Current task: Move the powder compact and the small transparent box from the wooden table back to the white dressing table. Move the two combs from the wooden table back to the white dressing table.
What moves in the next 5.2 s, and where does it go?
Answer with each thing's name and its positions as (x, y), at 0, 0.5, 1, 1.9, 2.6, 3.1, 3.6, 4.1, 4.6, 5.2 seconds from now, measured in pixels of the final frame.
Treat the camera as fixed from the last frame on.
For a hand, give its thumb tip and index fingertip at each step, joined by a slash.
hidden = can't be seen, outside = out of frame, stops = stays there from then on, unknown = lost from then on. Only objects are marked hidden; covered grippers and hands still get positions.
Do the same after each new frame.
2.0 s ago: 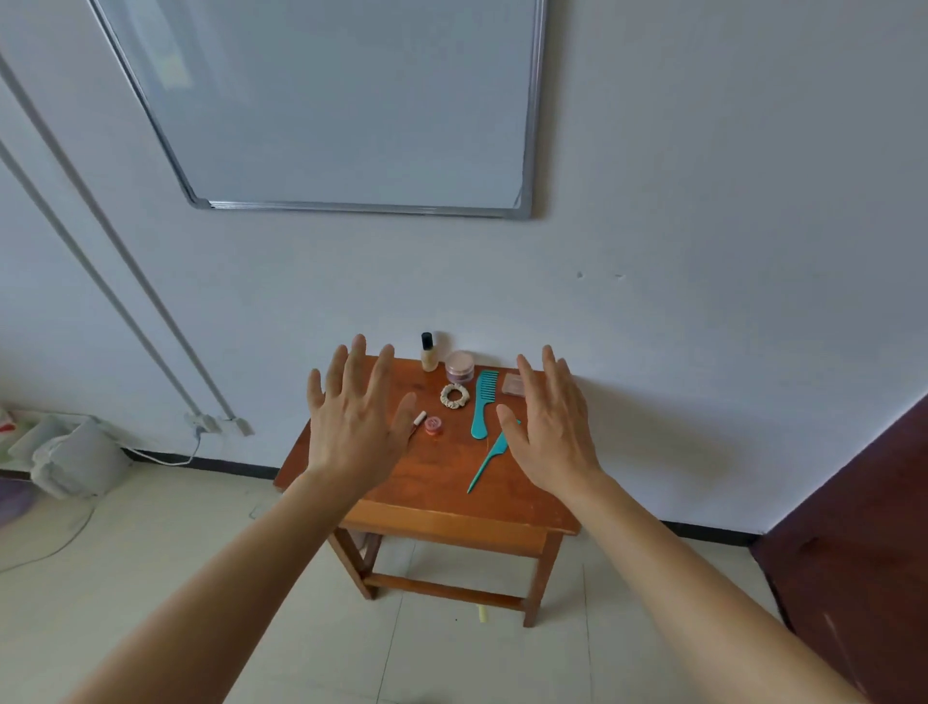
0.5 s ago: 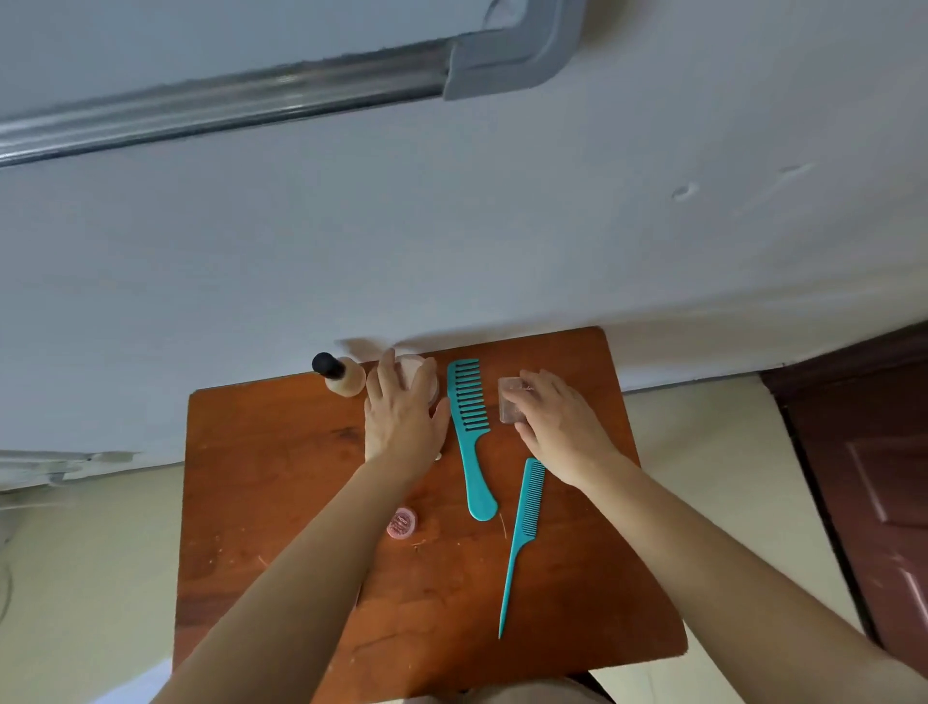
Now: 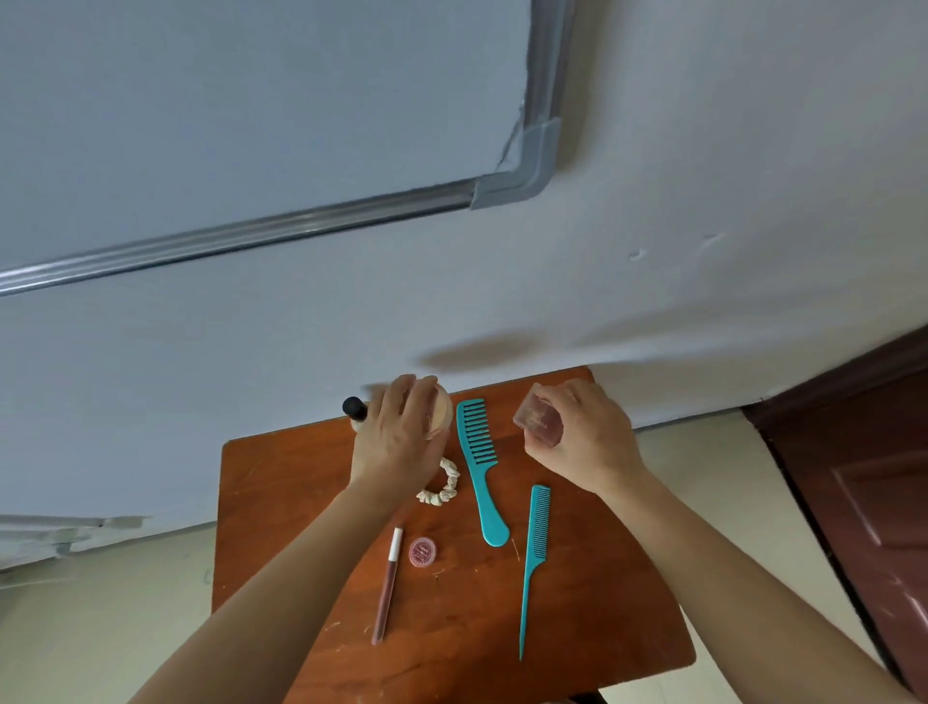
round peach powder compact: (431, 409) (590, 403) outside hidden hidden hidden hidden hidden hidden hidden
small transparent square box: (538, 417) (771, 507) hidden hidden hidden hidden hidden hidden hidden hidden
left hand: (449, 433)/(431, 381) (602, 454)/(603, 367) unknown
right hand: (527, 441)/(541, 399) (739, 528)/(799, 478) unknown

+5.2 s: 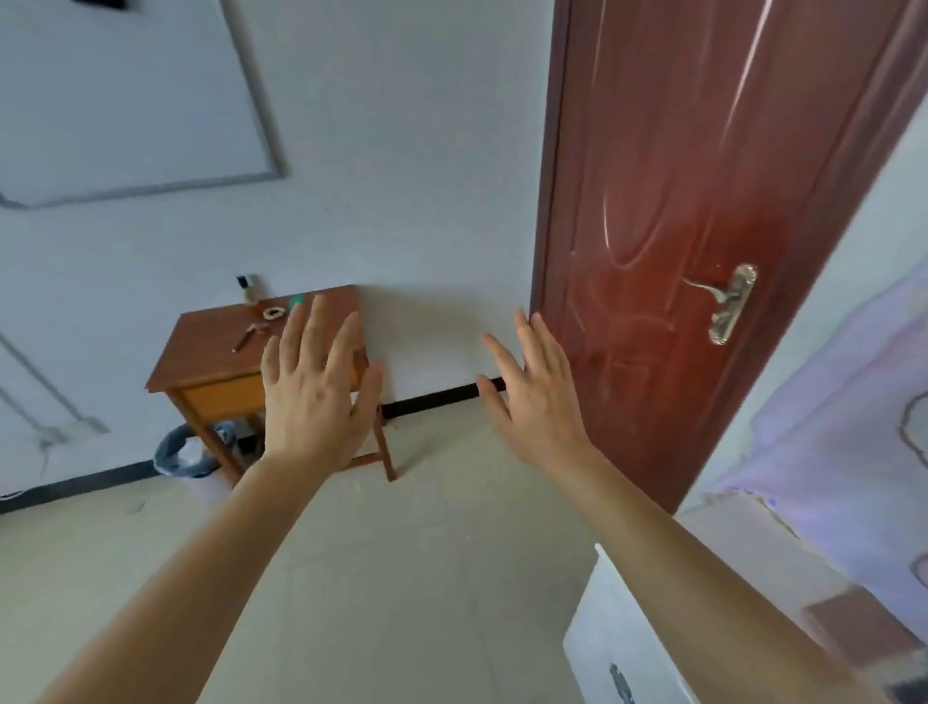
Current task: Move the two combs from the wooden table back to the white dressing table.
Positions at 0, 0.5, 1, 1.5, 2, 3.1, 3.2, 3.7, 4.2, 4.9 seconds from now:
teal wide-tooth comb: (296, 302) (296, 302) (296, 302) (296, 302) (296, 302) (301, 304) (304, 306) (296, 291) (318, 230) (435, 316)
teal rat-tail comb: hidden (309, 329) (309, 329) (309, 329) (309, 329) (323, 322) (324, 320) (320, 302) (343, 269) (429, 448)
left hand: (371, 367)/(348, 319) (262, 327)/(241, 292) (248, 257)/(227, 240) (206, 234)/(194, 218) (230, 265)/(222, 256) (299, 312)/(290, 315) (297, 314)/(289, 316) (285, 300)/(288, 300) (319, 251)/(325, 246) (428, 344)/(437, 336)
right hand: (485, 378)/(493, 338) (347, 321)/(351, 292) (311, 256)/(309, 236) (276, 244)/(277, 224) (292, 263)/(293, 245) (316, 315)/(334, 309) (319, 313)/(332, 311) (318, 296)/(329, 297) (349, 271)/(362, 266) (440, 457)/(474, 456)

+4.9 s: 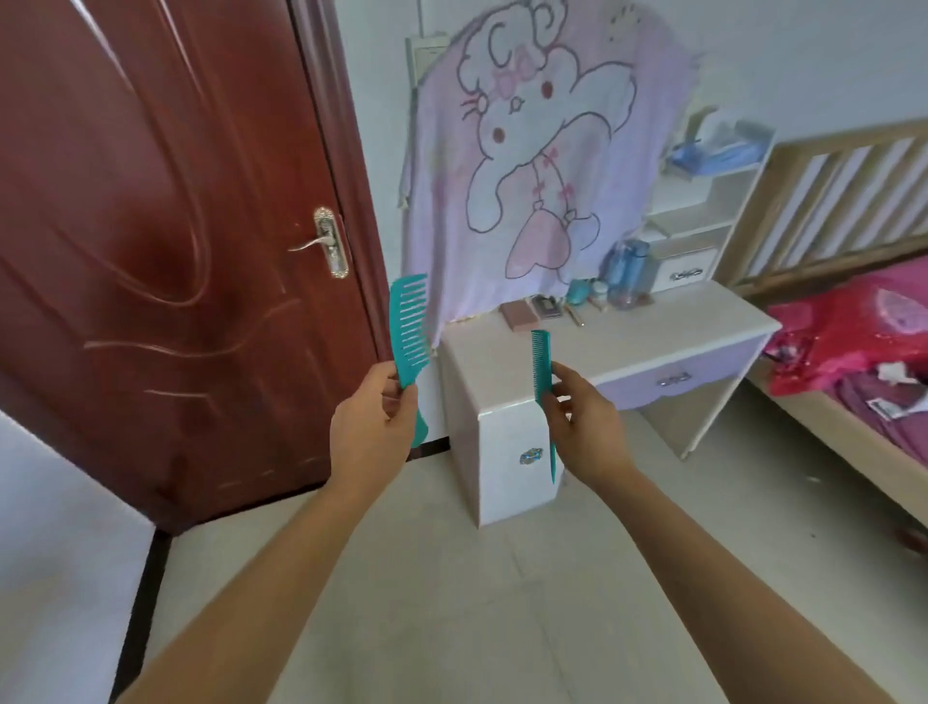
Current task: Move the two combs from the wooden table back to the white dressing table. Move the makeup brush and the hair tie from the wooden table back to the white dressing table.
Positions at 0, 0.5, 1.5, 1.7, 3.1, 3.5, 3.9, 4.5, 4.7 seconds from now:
teal wide-tooth comb: (409, 348) (561, 279) (560, 326) (557, 335) (543, 336) stops
teal rat-tail comb: (545, 395) (638, 326) (608, 291) (593, 298) (547, 327) stops
left hand: (412, 388)/(408, 373) (559, 299)/(562, 291) (551, 340)/(554, 334) (539, 350)/(542, 340) (508, 262)/(485, 255) (464, 272)/(426, 260) (354, 540)/(243, 584) outside outside
right hand: (548, 392)/(549, 362) (641, 316)/(643, 298) (610, 285)/(603, 280) (595, 293)/(587, 289) (550, 245)/(543, 232) (484, 254)/(463, 231) (356, 425)/(293, 381) outside outside

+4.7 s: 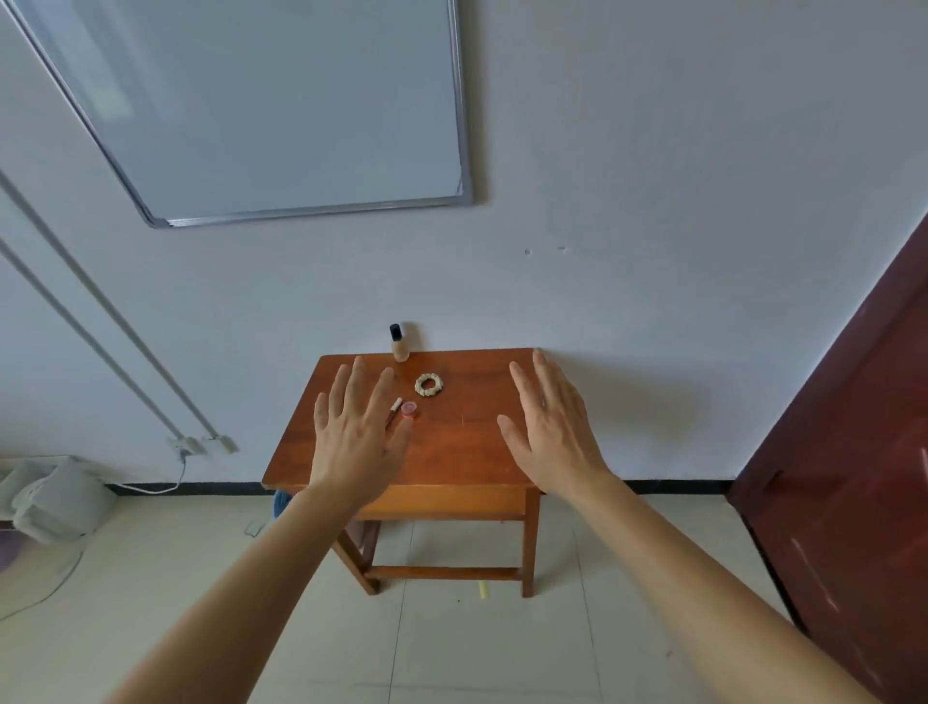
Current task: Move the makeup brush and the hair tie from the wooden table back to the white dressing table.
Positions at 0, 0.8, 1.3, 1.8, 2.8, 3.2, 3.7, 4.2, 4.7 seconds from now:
slim brown makeup brush with white tip: (393, 412) (393, 412) (388, 405) (382, 320) (597, 301) outside hidden hidden hidden
cream scrunchie hair tie: (428, 385) (428, 385) (426, 381) (447, 322) (651, 387) hidden hidden hidden hidden
left hand: (408, 410)/(387, 368) (367, 371)/(362, 347) (390, 413)/(385, 403) (383, 332)/(381, 323) (583, 310)/(606, 294) outside unknown
right hand: (504, 413)/(519, 361) (436, 365)/(435, 330) (430, 400)/(426, 381) (449, 320)/(449, 321) (691, 424)/(696, 417) unknown

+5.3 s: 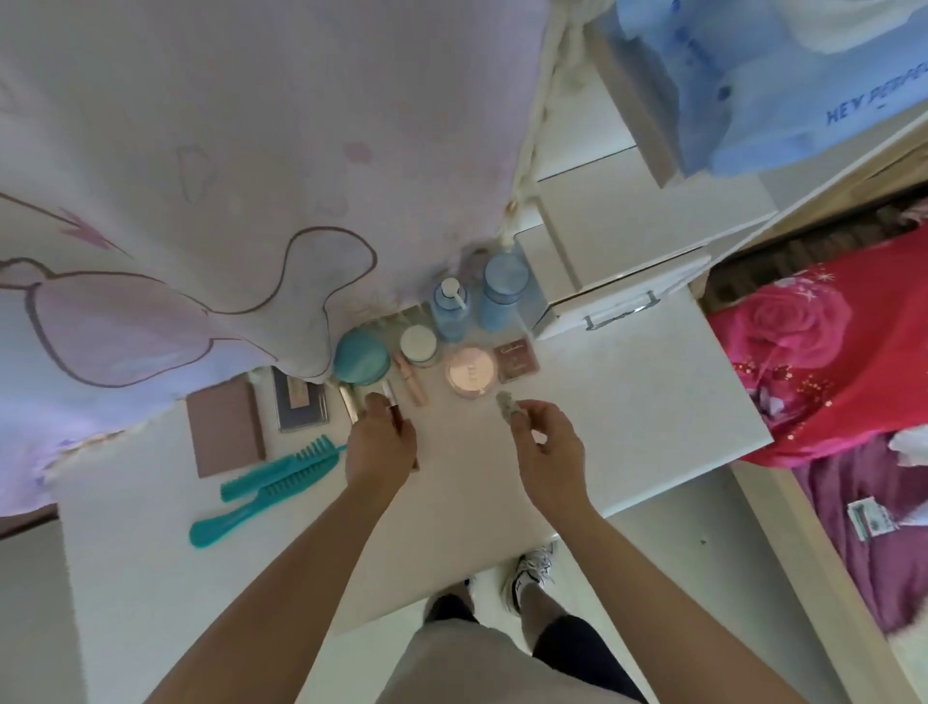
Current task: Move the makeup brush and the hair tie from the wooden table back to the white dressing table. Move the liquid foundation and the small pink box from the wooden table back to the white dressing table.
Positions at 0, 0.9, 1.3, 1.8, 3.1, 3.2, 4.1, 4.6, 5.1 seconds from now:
cream scrunchie hair tie: (510, 411) (461, 422) (441, 426) stops
left hand: (403, 420)/(390, 412) (248, 559)/(186, 508) unknown
right hand: (519, 416)/(516, 409) (403, 436)/(383, 380) outside unknown

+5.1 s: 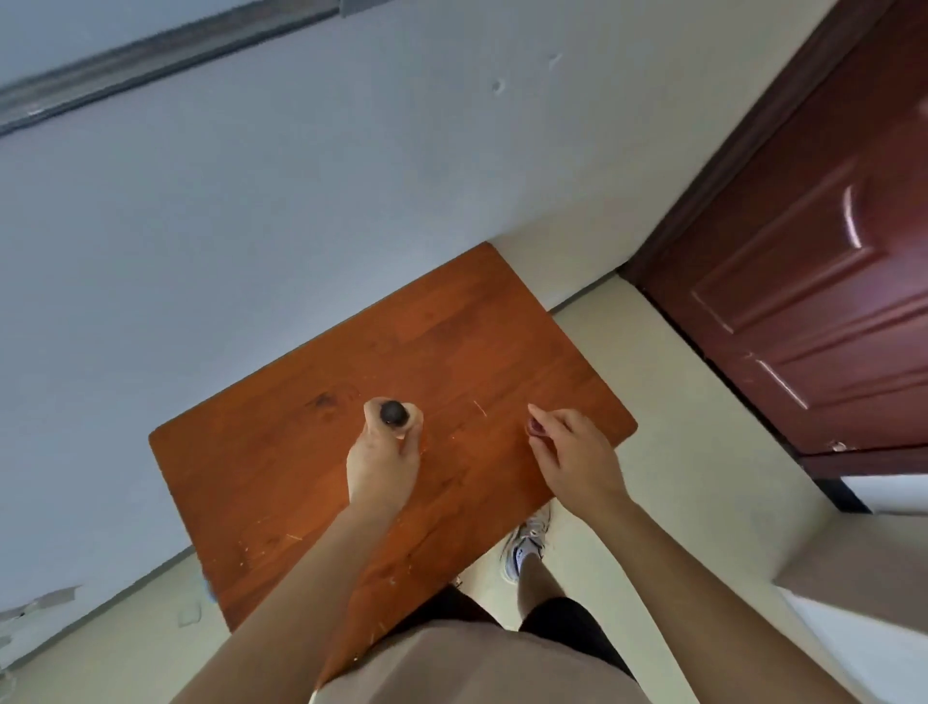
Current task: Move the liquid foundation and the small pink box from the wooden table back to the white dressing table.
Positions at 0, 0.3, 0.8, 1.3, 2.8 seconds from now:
liquid foundation bottle with black cap: (396, 418) (622, 372) outside hidden outside
small round pink box: (536, 427) (770, 459) outside outside outside
left hand: (416, 421)/(395, 410) (633, 393)/(622, 361) outside unknown
right hand: (534, 435)/(533, 401) (759, 471)/(774, 432) outside unknown

